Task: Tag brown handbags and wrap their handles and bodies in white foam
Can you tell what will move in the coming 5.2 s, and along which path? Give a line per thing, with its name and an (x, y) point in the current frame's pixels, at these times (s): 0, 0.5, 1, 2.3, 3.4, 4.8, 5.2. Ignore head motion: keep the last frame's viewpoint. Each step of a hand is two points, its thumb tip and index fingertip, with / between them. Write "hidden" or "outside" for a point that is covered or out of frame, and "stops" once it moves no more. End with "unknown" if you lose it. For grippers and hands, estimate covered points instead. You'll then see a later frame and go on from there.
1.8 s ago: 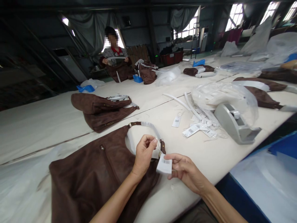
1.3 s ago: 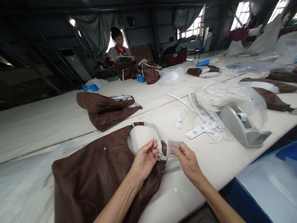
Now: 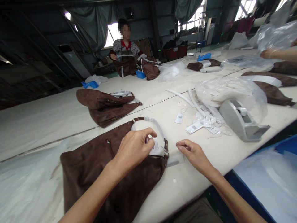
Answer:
brown handbag: (109, 177) (109, 177) (102, 192) (114, 189) (117, 181) (97, 182) (107, 165)
white barcode hang tag: (156, 147) (170, 130) stops
left hand: (150, 141)/(157, 139) (142, 141)/(142, 129) unknown
right hand: (179, 146)/(176, 147) (195, 163)/(194, 159) (166, 152)/(161, 151) (153, 125)/(147, 121) (140, 134)/(141, 127) (142, 222)/(136, 187) unknown

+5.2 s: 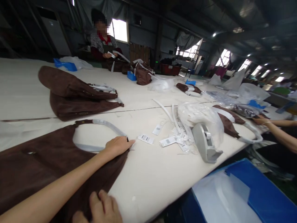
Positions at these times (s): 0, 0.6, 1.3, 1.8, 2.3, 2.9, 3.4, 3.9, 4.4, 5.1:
brown handbag: (49, 173) (81, 159) (94, 148) (88, 148) (17, 190) outside outside outside outside outside
small white foam sheet: hidden hidden hidden (189, 113) (163, 139) (132, 155) (132, 156) (127, 154) stops
left hand: (132, 142)/(126, 147) (136, 144)/(132, 150) (134, 145)/(132, 154) (135, 144)/(132, 153) (131, 148)/(132, 149) (123, 149)/(127, 150) unknown

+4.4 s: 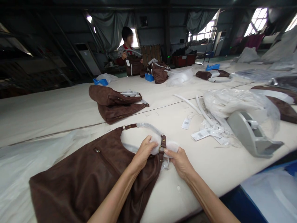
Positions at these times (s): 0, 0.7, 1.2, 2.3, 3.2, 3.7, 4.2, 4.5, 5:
brown handbag: (93, 181) (91, 178) (91, 175) (93, 178) (114, 147) (118, 144) (121, 141) (130, 145) (129, 148)
small white foam sheet: (164, 147) (163, 147) (156, 148) (160, 150) (167, 153) (170, 154) (172, 155) (171, 152) (170, 153)
piece of clear tape: hidden hidden hidden hidden hidden (262, 127) (264, 135) (281, 129) (277, 153)
left hand: (159, 144)/(157, 142) (162, 146)/(160, 145) (153, 142)/(155, 145) (159, 144)/(159, 153) (173, 154)/(172, 155) unknown
right hand: (165, 150)/(164, 147) (167, 150)/(165, 147) (164, 146)/(161, 150) (160, 150)/(159, 153) (175, 145)/(173, 151) (264, 129)/(257, 132) (262, 131)/(267, 136) (278, 128)/(284, 134) (274, 149)/(280, 156)

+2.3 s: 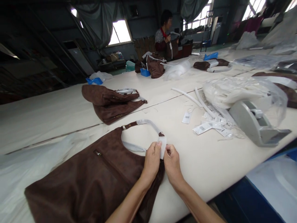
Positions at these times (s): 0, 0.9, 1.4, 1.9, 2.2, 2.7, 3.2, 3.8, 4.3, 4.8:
brown handbag: (93, 185) (111, 151) (116, 146) (119, 142) (129, 145) (129, 149) (100, 185) (100, 185) (98, 185) (100, 180)
small white foam sheet: (162, 147) (169, 150) (172, 150) (174, 151) (173, 148) (172, 149) (176, 152) (177, 153) (175, 153) (177, 156)
piece of clear tape: hidden hidden (268, 116) (270, 123) (290, 116) (284, 142) (214, 157) (176, 155) (179, 158) (176, 156)
left hand: (161, 142)/(161, 151) (175, 151)/(175, 152) unknown
right hand: (162, 147)/(161, 150) (177, 142)/(175, 149) (272, 118)/(264, 121) (268, 120)/(273, 124) (286, 116)/(292, 121) (281, 138)/(286, 144) (218, 156)/(220, 161) (176, 155)/(182, 160) (179, 158)/(180, 160) (172, 152)/(174, 156)

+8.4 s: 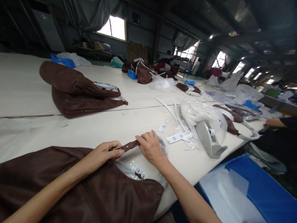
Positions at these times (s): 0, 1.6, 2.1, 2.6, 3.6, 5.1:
brown handbag: (74, 192) hidden hidden (81, 149) outside outside
small white foam sheet: hidden hidden hidden (195, 115) (129, 160) (117, 150)
right hand: (139, 144)/(135, 139) (187, 115)/(187, 112) (182, 115)/(184, 112) (193, 111)/(193, 114) (130, 148)/(126, 147) (124, 148)/(123, 145)

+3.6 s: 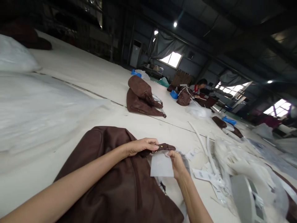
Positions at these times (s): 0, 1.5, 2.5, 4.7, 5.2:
brown handbag: (116, 183) (112, 182) (114, 168) hidden hidden
small white foam sheet: (162, 165) (158, 151) (158, 148) hidden hidden
left hand: (160, 149)/(158, 150) (159, 149)/(159, 147) (158, 143)/(161, 144) unknown
right hand: (167, 155)/(163, 153) (164, 152)/(161, 149) (161, 149)/(161, 146) (277, 214)/(274, 216) (275, 209)/(273, 213)

